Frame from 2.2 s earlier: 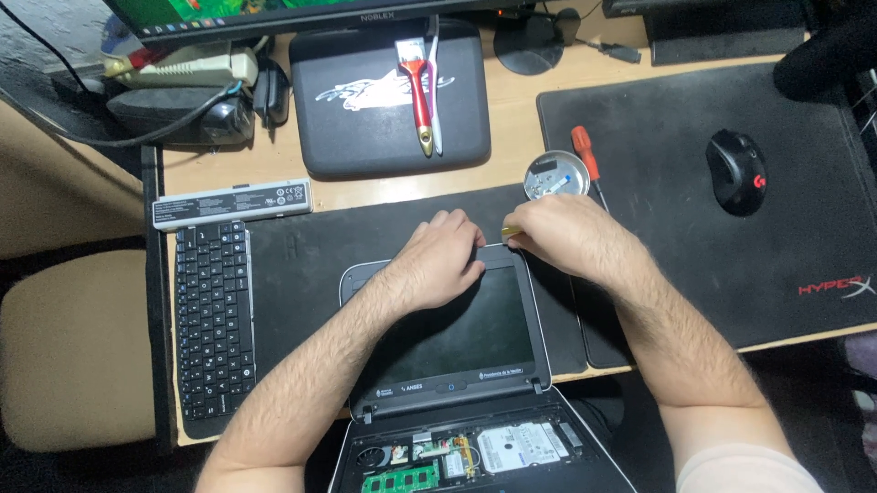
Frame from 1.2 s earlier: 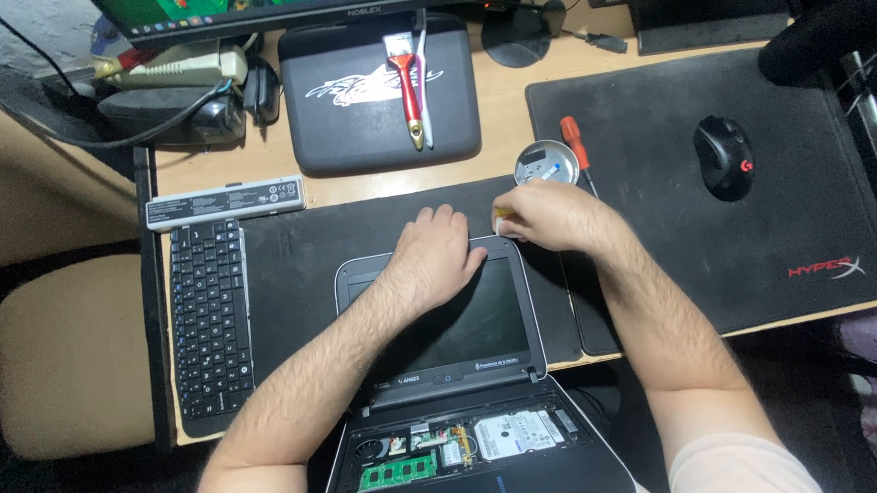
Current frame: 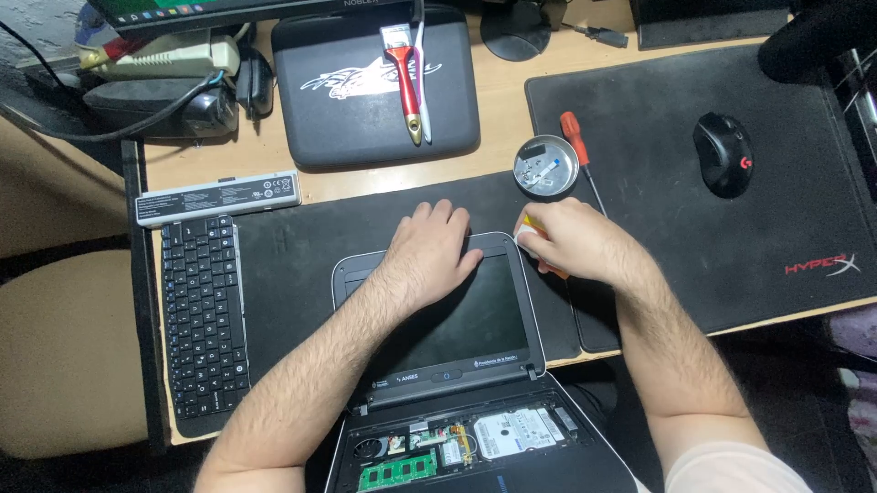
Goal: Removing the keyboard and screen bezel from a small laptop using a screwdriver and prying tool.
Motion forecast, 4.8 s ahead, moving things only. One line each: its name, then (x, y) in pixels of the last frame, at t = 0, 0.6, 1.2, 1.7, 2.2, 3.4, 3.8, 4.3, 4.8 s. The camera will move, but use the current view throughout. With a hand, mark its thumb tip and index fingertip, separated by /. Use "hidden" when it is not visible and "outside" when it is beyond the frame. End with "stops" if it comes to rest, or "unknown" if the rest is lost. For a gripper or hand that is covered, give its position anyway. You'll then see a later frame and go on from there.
colorful plastic card: (533, 238) (539, 246) (544, 254) (537, 265) (540, 270) (553, 303) (559, 298) (559, 301) (550, 316)
left hand: (476, 250)/(461, 232) (479, 255)/(464, 229) (483, 257)/(486, 228) (491, 257)/(496, 232) (492, 262)/(498, 236) (495, 259)/(503, 241) stops
right hand: (522, 237)/(523, 225) (526, 234)/(531, 242) (523, 239)/(524, 250) (533, 246)/(528, 238) (533, 247)/(533, 247) (538, 284)/(539, 288) (539, 274)/(534, 263) (539, 278)/(535, 269) (536, 275)/(526, 263)

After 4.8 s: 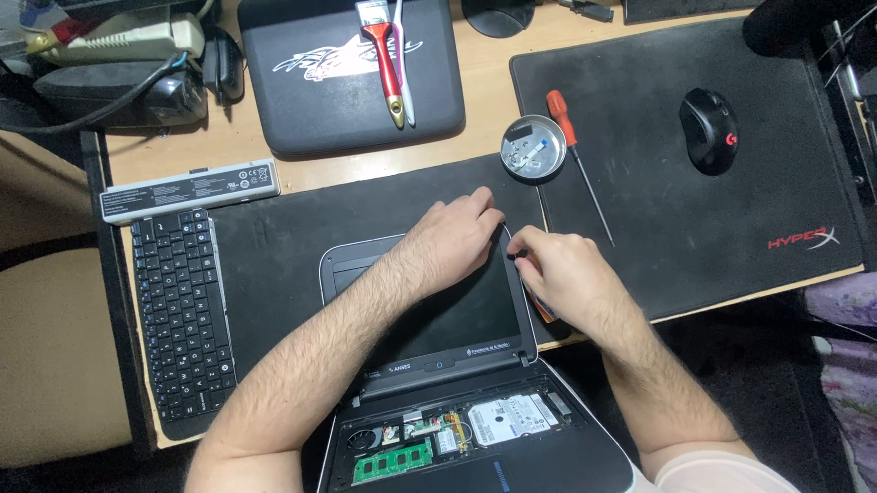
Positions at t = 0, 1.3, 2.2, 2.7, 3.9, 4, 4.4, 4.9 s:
colorful plastic card: (540, 301) (555, 284) (517, 258) (523, 239) (514, 208) (514, 208) (529, 220) (528, 223)
left hand: (485, 242)/(490, 226) (478, 239)/(483, 219) (497, 224)/(496, 224) (503, 225)/(500, 210) (469, 244)/(465, 217) (468, 246)/(465, 217) (472, 243)/(477, 215) (472, 244)/(483, 216)
right hand: (524, 260)/(514, 248) (533, 261)/(526, 263) (509, 249)/(508, 224) (515, 226)/(521, 196) (501, 205)/(502, 207) (500, 208)/(502, 210) (506, 217)/(509, 219) (503, 226)/(501, 209)

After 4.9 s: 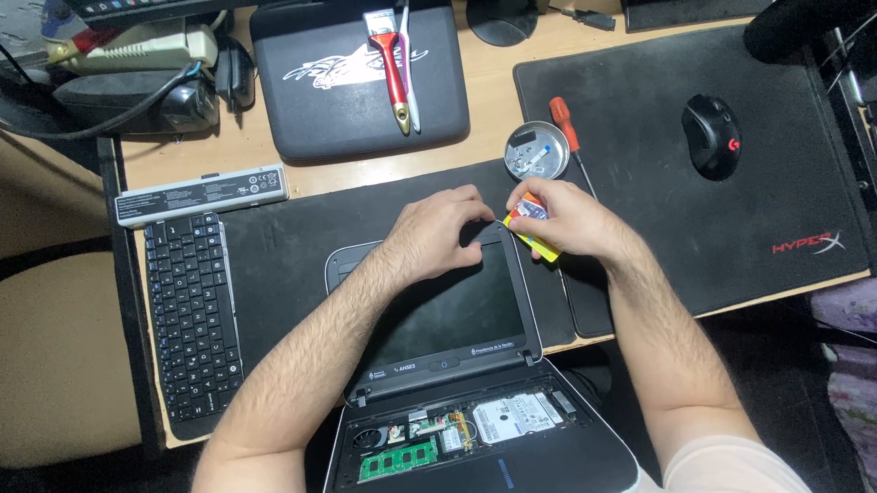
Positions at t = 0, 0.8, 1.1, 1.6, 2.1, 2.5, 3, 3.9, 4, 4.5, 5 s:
colorful plastic card: (533, 226) (488, 209) (482, 212) hidden hidden hidden (460, 214) (464, 208) (455, 213) (436, 213) (432, 210)
left hand: (478, 247)/(488, 219) (412, 254)/(414, 233) (388, 262)/(387, 240) (378, 251)/(384, 240) (373, 256)/(382, 239) (374, 258)/(385, 238) (370, 257)/(387, 242) (372, 257)/(388, 240) (371, 256)/(389, 242) (369, 263)/(382, 238) (367, 264)/(377, 239)
right hand: (508, 229)/(506, 213) (490, 211)/(478, 204) (490, 212)/(478, 207) (477, 214)/(471, 214) (458, 219)/(461, 216) (458, 218)/(463, 218) (459, 216)/(447, 211) (458, 214)/(452, 205) (451, 219)/(445, 209) (428, 223)/(423, 213) (432, 227)/(439, 213)

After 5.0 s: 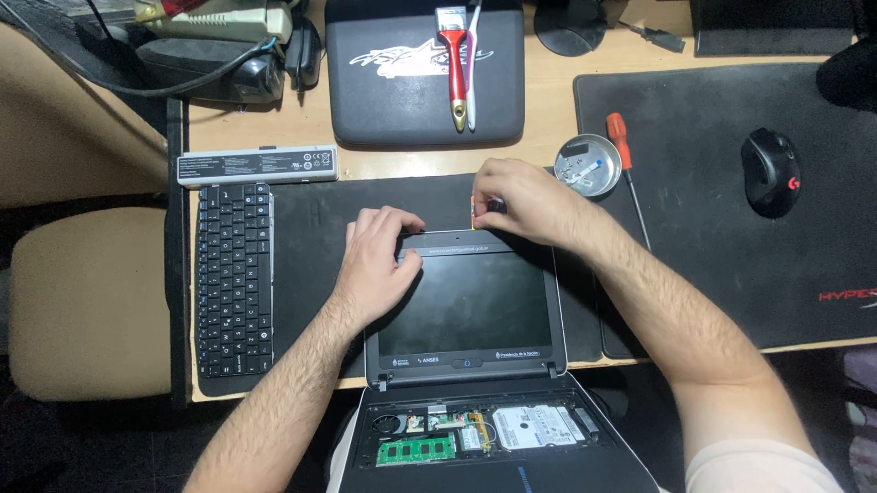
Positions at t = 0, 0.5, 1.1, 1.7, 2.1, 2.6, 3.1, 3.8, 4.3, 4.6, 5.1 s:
colorful plastic card: (478, 210) (473, 212) (430, 217) (431, 215) (429, 211) (430, 214) (414, 216) (395, 217) (382, 223) (372, 227) (374, 223)
left hand: (407, 253)/(420, 231) (409, 253)/(422, 231) (391, 243)/(396, 209) (368, 227)/(370, 200) (359, 231)/(367, 195) (412, 267)/(395, 204) (409, 266)/(389, 209) (398, 267)/(374, 201) (344, 297)/(333, 258) stops
right hand: (476, 227)/(485, 213) (465, 211)/(456, 191) (420, 206)/(419, 203) (435, 213)/(433, 201) (421, 210)/(415, 200) (418, 223)/(412, 215) (414, 221)/(413, 208) (393, 220)/(390, 213) (380, 215)/(375, 210) (365, 216)/(360, 215) (367, 213)/(365, 214)

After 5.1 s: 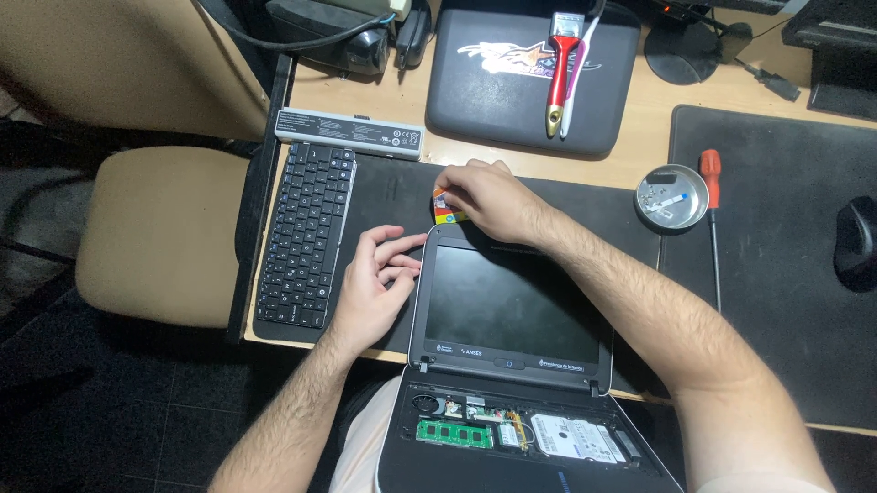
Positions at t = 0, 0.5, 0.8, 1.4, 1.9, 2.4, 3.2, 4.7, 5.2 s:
colorful plastic card: (448, 207) (420, 220) (409, 246) (410, 252) (412, 192) stops
left hand: (406, 276)/(399, 233) (402, 274)/(389, 228) (405, 261)/(383, 219) (405, 265)/(398, 226) (405, 214)/(394, 168) (486, 253)/(466, 224) (471, 252)/(447, 224) (435, 282)/(424, 291) (441, 329)/(405, 322)
right hand: (445, 196)/(441, 197) (413, 210)/(406, 210) (406, 244)/(400, 247) (491, 236)/(472, 212) (528, 255)/(532, 232) (561, 264)/(580, 238) (594, 271)/(618, 250) (605, 330)/(622, 313) (592, 360)/(623, 341)

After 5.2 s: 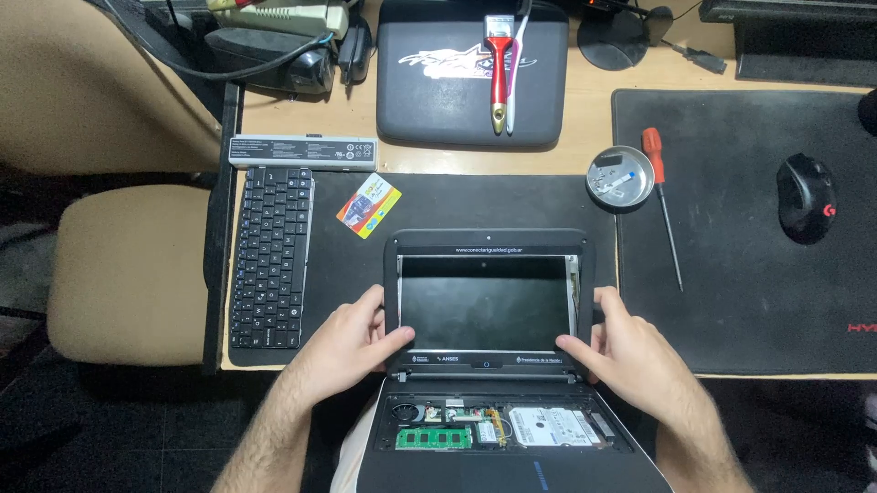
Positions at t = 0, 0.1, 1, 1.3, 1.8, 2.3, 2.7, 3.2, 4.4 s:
black laptop screen bezel: (488, 301) (487, 299) (488, 272) (493, 340) (516, 322) (543, 305) (543, 306) (535, 312) (513, 295)
left hand: (411, 332)/(374, 330) (407, 349)/(393, 330) (379, 290)/(385, 279) (381, 307)/(388, 305) (401, 272)/(394, 243) (409, 265)/(394, 249) (411, 267)/(397, 245) (413, 279)/(410, 241) (405, 272)/(391, 253)
right hand: (561, 342)/(589, 320) (564, 351)/(589, 321) (590, 291)/(593, 276) (576, 307)/(583, 303) (598, 292)/(608, 292) (632, 282)/(648, 291) (628, 281)/(646, 289) (623, 284)/(639, 290) (601, 276)/(612, 266)

